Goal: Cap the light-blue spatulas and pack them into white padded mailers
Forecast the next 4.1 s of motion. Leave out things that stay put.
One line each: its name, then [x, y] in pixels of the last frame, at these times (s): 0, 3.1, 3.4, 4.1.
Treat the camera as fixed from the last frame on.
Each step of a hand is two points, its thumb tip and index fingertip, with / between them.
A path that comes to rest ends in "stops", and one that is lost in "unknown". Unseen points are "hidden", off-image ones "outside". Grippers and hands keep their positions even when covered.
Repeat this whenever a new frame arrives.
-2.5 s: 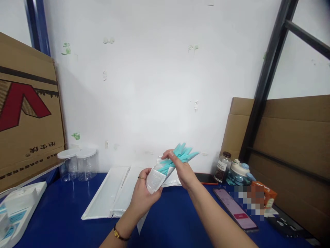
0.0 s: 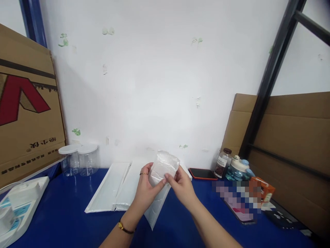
white padded mailer: [159, 186] [164, 206] [171, 188] [173, 182]
left hand: [162, 176]/[156, 165] [168, 194]/[165, 196] [171, 179]/[166, 173] [168, 208]/[168, 172]
right hand: [168, 175]/[168, 162] [185, 175]/[180, 178] [187, 176]/[182, 175] [182, 178]/[181, 175]

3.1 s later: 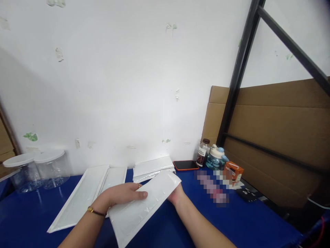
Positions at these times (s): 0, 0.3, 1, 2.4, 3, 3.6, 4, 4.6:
white padded mailer: [143, 207] [150, 186] [154, 179] [113, 199] [111, 206] [113, 190] [103, 193] [87, 197]
bunch of light-blue spatulas: hidden hidden hidden [161, 192] [155, 208] [160, 206] stops
light-blue spatula: hidden hidden hidden hidden hidden [163, 180] [161, 197] [158, 185]
left hand: [146, 194]/[144, 196] [147, 178]/[144, 172] [149, 206]/[149, 169] [109, 210]/[123, 185] [107, 226]/[126, 198] [113, 203]/[124, 181] unknown
right hand: [166, 170]/[161, 174] [169, 171]/[163, 171] [163, 174]/[162, 171] [172, 174]/[173, 184] [164, 188]/[167, 191] [177, 177]/[177, 177] [174, 187]/[173, 186] [168, 184]/[167, 184]

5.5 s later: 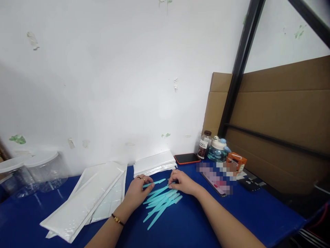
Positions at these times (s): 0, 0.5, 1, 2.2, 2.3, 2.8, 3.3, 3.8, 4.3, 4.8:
light-blue spatula: hidden hidden hidden [157, 197] [159, 194] [159, 188] [152, 189] [154, 190] hidden hidden
left hand: [153, 184]/[153, 183] [154, 191]/[153, 193] [151, 186]/[149, 190] [152, 191]/[151, 189] [155, 195]/[153, 193] [154, 187]/[152, 192] [144, 187]/[145, 187] [149, 189]/[148, 193] [157, 201]/[154, 199] [145, 187]/[144, 190]
right hand: [169, 187]/[169, 186] [169, 190]/[170, 187] [173, 186]/[175, 185] [172, 193]/[171, 189] [172, 194]/[171, 191] [171, 188]/[171, 186] [177, 188]/[176, 186] [176, 186]/[176, 185] [171, 200]/[172, 196] [176, 185]/[176, 184]

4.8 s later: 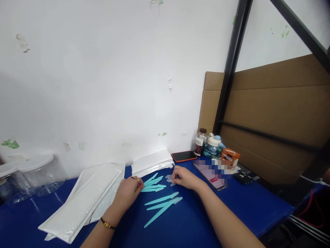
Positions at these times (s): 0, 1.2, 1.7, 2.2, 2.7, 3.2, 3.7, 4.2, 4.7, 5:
light-blue spatula: [161, 211] [161, 211] [159, 202] [156, 188] [152, 190] hidden hidden hidden hidden hidden
light-blue spatula: [162, 205] [162, 205] [162, 205] [162, 205] [162, 205] [160, 199] [151, 201] [154, 201] [156, 202] [158, 204]
clear plastic spatula cap: hidden hidden hidden hidden hidden [172, 196] [174, 180] [176, 189] [169, 197] [167, 202]
left hand: [143, 185]/[143, 189] [142, 187]/[140, 190] [155, 197]/[153, 196] [153, 191]/[152, 190] [145, 191]/[144, 191] [155, 201]/[155, 200] [143, 200]/[144, 202] [149, 202]/[151, 206] [150, 203]/[151, 207] [152, 205]/[154, 210]
right hand: [173, 182]/[174, 181] [175, 181]/[176, 181] [172, 201]/[172, 196] [168, 188]/[170, 185] [173, 182]/[174, 181] [171, 201]/[171, 196] [174, 181]/[174, 179] [181, 192]/[180, 191] [174, 198]/[172, 198] [171, 203]/[169, 203]

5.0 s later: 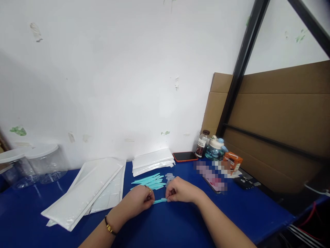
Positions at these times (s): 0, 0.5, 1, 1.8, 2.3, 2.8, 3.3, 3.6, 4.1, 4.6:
light-blue spatula: hidden hidden [151, 192] [153, 196] [153, 199] [152, 202] stops
light-blue spatula: hidden hidden hidden hidden hidden [152, 191] [155, 196] [152, 198] stops
left hand: [151, 202]/[153, 206] [149, 189]/[150, 190] [147, 190]/[146, 197] [146, 199]/[145, 199] [152, 194]/[150, 194] [148, 189]/[148, 195] [152, 193]/[153, 196] [148, 186]/[149, 186] [146, 187]/[147, 188] [148, 187]/[148, 190]
right hand: [170, 201]/[168, 201] [176, 188]/[172, 189] [167, 189]/[165, 187] [168, 193]/[168, 194] [172, 186]/[169, 187] [174, 190]/[173, 189] [168, 189]/[165, 191] [171, 182]/[167, 183] [169, 186]/[168, 186] [168, 186]/[167, 186]

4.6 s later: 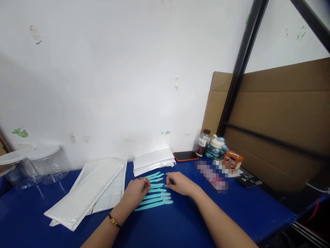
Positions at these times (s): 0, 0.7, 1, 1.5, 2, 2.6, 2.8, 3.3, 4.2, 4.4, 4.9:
light-blue spatula: hidden hidden [153, 185] [154, 184] [155, 186] [155, 186] [153, 185] [152, 187] [154, 189] [155, 193] [155, 193]
left hand: [149, 187]/[149, 189] [153, 190]/[152, 192] [148, 191]/[148, 193] [148, 185]/[147, 188] [149, 185]/[147, 189] [151, 187]/[149, 191] [150, 189]/[150, 188] [146, 185]/[146, 187] [148, 186]/[150, 186] [146, 183]/[147, 183] [146, 181]/[146, 186]
right hand: [169, 186]/[168, 186] [166, 188]/[164, 188] [175, 188]/[175, 189] [170, 184]/[172, 183] [169, 186]/[169, 184] [166, 186]/[165, 183] [177, 173]/[175, 173] [175, 181]/[174, 181] [169, 180]/[168, 181] [169, 180]/[168, 180] [170, 181]/[167, 183]

